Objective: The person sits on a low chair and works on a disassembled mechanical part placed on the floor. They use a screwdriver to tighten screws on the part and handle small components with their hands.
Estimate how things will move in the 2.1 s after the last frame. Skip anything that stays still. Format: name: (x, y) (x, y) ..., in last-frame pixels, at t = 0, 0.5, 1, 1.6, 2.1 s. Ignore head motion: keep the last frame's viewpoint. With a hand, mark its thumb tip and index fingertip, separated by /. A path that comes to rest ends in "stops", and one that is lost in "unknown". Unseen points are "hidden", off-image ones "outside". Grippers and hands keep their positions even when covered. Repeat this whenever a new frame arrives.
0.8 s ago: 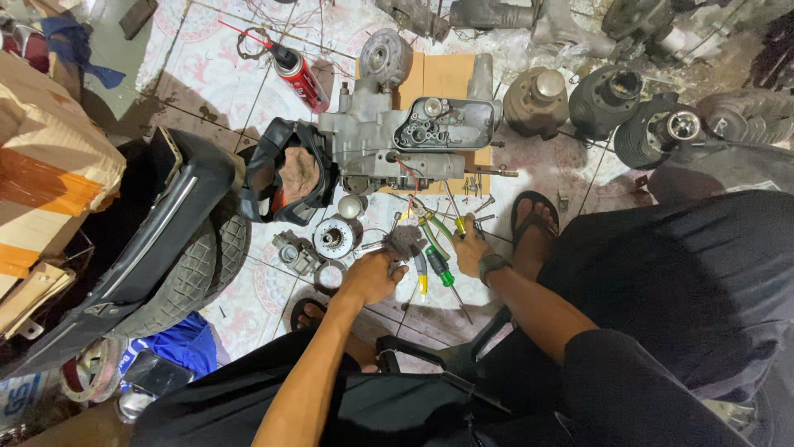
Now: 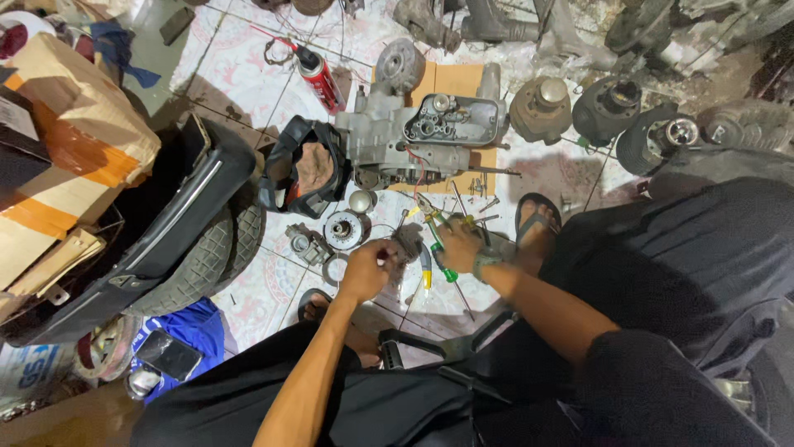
curved metal wire clip: hidden hidden (316, 277) (256, 266) (209, 286)
left hand: (393, 260)/(394, 255) (338, 252)/(379, 244) (292, 259)/(320, 245) (220, 253)/(245, 243) (176, 281)/(192, 269)
right hand: (436, 256)/(439, 234) (369, 316)/(346, 286) (423, 245)/(422, 237) (394, 262)/(389, 257) (369, 276)/(368, 270)

